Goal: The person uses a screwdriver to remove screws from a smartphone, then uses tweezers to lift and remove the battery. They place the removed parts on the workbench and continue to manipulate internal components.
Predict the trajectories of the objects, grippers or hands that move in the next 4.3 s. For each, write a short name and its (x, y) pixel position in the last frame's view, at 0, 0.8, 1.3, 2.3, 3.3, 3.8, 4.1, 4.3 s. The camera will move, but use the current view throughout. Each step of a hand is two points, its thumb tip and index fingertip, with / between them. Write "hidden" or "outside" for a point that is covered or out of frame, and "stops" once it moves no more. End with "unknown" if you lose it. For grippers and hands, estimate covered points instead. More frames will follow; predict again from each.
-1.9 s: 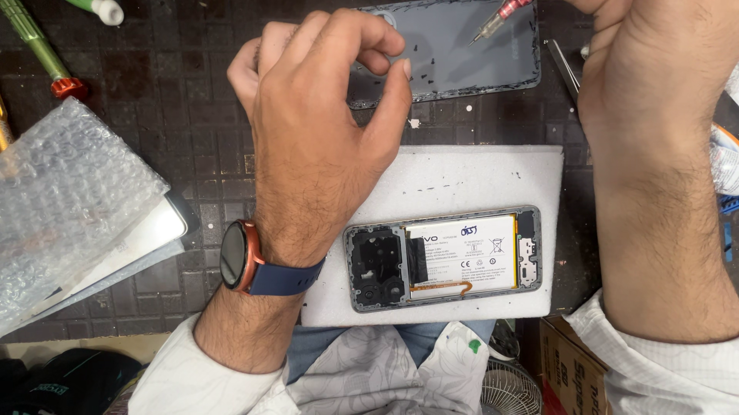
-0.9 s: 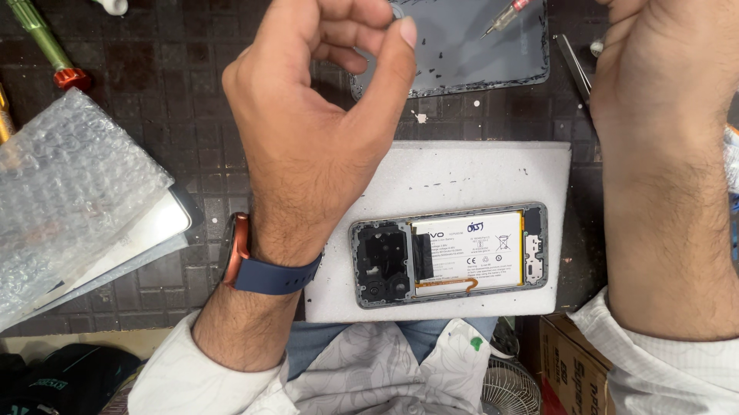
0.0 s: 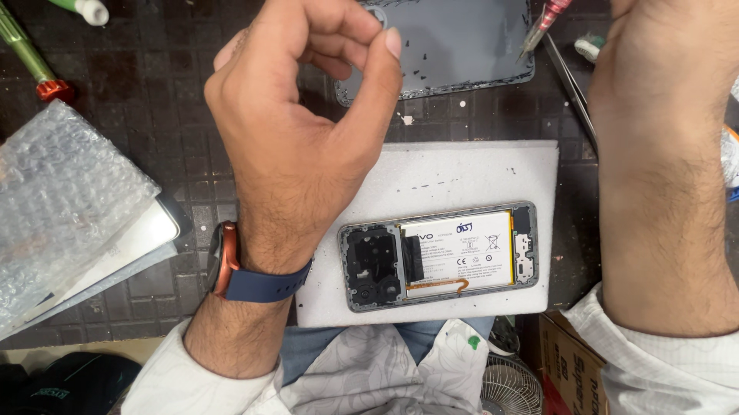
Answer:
pink precision screwdriver: (551, 12) hidden hidden hidden outside stops
smartphone body with exposed battery: (438, 257) (438, 257) (438, 257) (438, 257) (454, 321) (449, 337) (452, 348) (495, 391)
phone midframe with orange flex cable: (438, 257) (438, 257) (438, 257) (438, 257) (450, 329) (447, 366) (450, 380) outside
left hand: (385, 40)/(366, 46) (395, 49)/(376, 59) (397, 45)/(374, 49) (402, 48)/(379, 53) (391, 52)/(366, 63) (388, 55)/(368, 66) (389, 58)/(369, 70) (388, 61)/(369, 61)

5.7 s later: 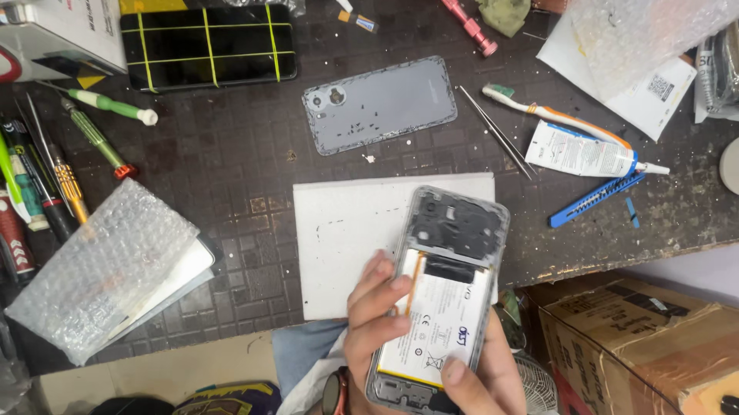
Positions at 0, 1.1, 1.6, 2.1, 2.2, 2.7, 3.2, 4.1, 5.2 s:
smartphone body with exposed battery: (439, 302) (392, 288) (397, 287) (391, 253) (396, 251) (392, 250) (385, 252) (380, 247) (358, 229)
phone midframe with orange flex cable: (439, 302) (400, 283) (397, 287) (395, 249) (398, 246) (394, 250) (387, 252) (382, 247) (360, 224)
left hand: (435, 356)/(402, 320) (311, 259)/(365, 274) (372, 225)/(347, 195) (375, 199)/(340, 176) (378, 199)/(343, 173) (369, 212)/(348, 175) (365, 218)/(343, 180) (364, 218)/(335, 182) (336, 207)/(338, 183)
right hand: (452, 360)/(458, 297) (453, 358)/(493, 332) (433, 376)/(459, 348) (453, 318)/(462, 299) (454, 318)/(461, 299) (445, 308)/(450, 296) (446, 317)/(447, 302) (447, 326)/(445, 303) (387, 260)/(400, 253)

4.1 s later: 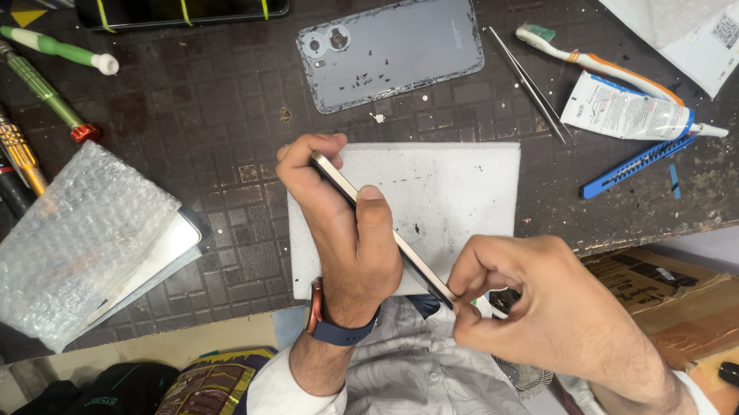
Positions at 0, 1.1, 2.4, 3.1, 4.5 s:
smartphone body with exposed battery: (390, 234) (367, 217) (380, 227) (379, 243) (450, 275)
phone midframe with orange flex cable: (393, 234) (369, 210) (382, 224) (376, 251) (451, 286)
left hand: (369, 197)/(334, 153) (336, 187)/(337, 154) (321, 184)/(315, 148) (316, 209)/(318, 187) (519, 359)/(404, 290)
right hand: (461, 316)/(460, 291) (398, 247)/(412, 238) (298, 150)/(347, 149) (495, 203)/(474, 177) (499, 340)/(512, 307)

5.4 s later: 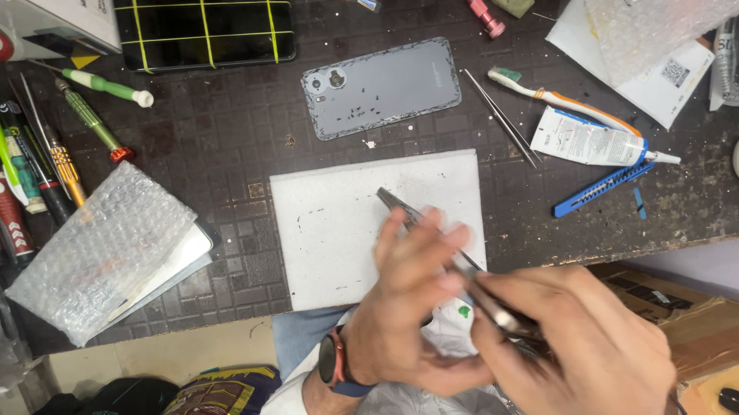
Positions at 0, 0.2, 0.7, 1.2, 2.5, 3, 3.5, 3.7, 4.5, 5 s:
smartphone body with exposed battery: (462, 267) (457, 256) (358, 223) (360, 224) (357, 226) (359, 228) (351, 225) (349, 222) (351, 221) (320, 202)
phone midframe with orange flex cable: (462, 267) (457, 256) (358, 221) (360, 220) (359, 222) (360, 222) (353, 220) (350, 216) (351, 216) (320, 197)
left hand: (491, 341)/(453, 271) (392, 282)/(326, 218) (334, 201)/(276, 164) (338, 201)/(285, 165) (344, 204)/(290, 169) (342, 205)/(288, 169) (329, 202)/(287, 168) (318, 201)/(287, 169) (338, 213)/(282, 168) (344, 213)/(280, 168)
right hand: (480, 301)/(503, 270) (494, 298)/(528, 280) (407, 271)/(420, 254) (443, 271)/(441, 254) (434, 283)/(423, 251) (427, 278)/(416, 249) (395, 251)/(379, 217) (387, 245)/(381, 227) (370, 231)/(379, 222) (335, 203)/(328, 180)

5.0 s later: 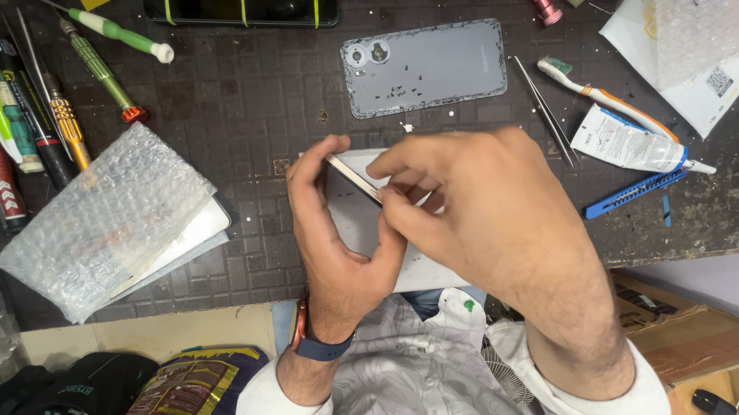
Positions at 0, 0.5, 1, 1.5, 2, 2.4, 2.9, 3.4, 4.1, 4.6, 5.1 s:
smartphone body with exposed battery: (369, 193) (412, 235) (342, 168) (435, 249) (409, 227) (410, 226) (375, 172) (415, 223) (430, 245) (439, 265) (444, 267)
phone midframe with orange flex cable: (369, 187) (423, 238) (341, 162) (441, 248) (414, 220) (415, 219) (373, 163) (415, 217) (432, 248) (443, 265) (450, 267)
left hand: (389, 205)/(329, 150) (392, 213)/(331, 149) (401, 209)/(331, 149) (397, 209)/(333, 149) (393, 213)/(330, 157) (395, 209)/(323, 160) (427, 222)/(322, 155) (447, 251)/(352, 160) (457, 259)/(396, 177) (465, 271)/(416, 198) (469, 274)/(429, 207)
right hand: (390, 197)/(382, 169) (387, 193)/(380, 174) (366, 173)/(370, 157) (341, 158)/(374, 135) (320, 141)/(368, 119) (299, 139)/(358, 135) (367, 183)/(393, 162) (419, 240)/(466, 221) (482, 310)/(508, 283) (489, 335)/(501, 312) (496, 337)/(516, 330)

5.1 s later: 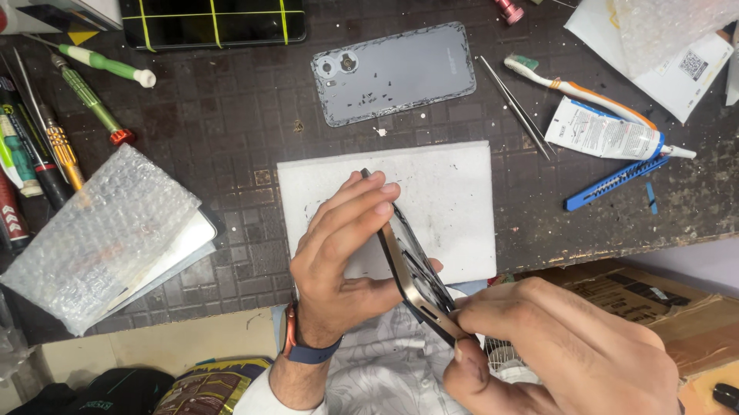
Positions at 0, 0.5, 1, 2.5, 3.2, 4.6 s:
smartphone body with exposed battery: (410, 263) (418, 264) (414, 272) (348, 226) (340, 229) (343, 230)
phone midframe with orange flex cable: (416, 263) (422, 264) (425, 268) (381, 218) (448, 102) (396, 78)
left hand: (441, 269)/(388, 205) (439, 270)/(396, 209) (441, 270)/(397, 215) (375, 294)/(342, 174) (371, 288)/(332, 174) (386, 273)/(321, 183)
right hand: (463, 328)/(482, 320) (465, 336)/(466, 287) (451, 310)/(467, 295) (436, 285)/(443, 197) (471, 177)/(501, 104) (449, 281)/(481, 201)

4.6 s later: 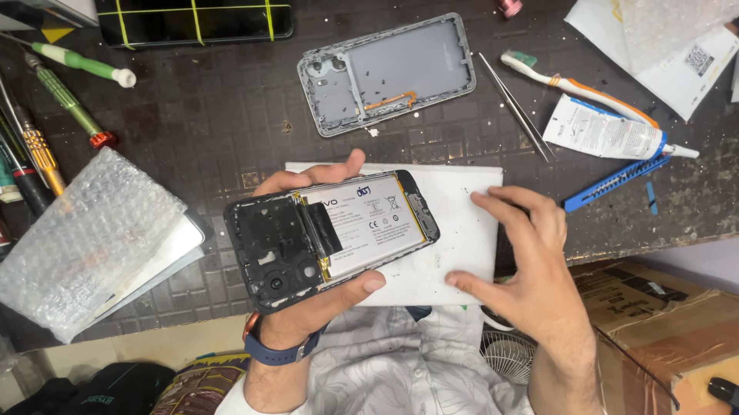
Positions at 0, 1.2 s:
smartphone body with exposed battery: (335, 236) (382, 226)
right hand: (445, 283)/(477, 202) (461, 244)/(467, 186)

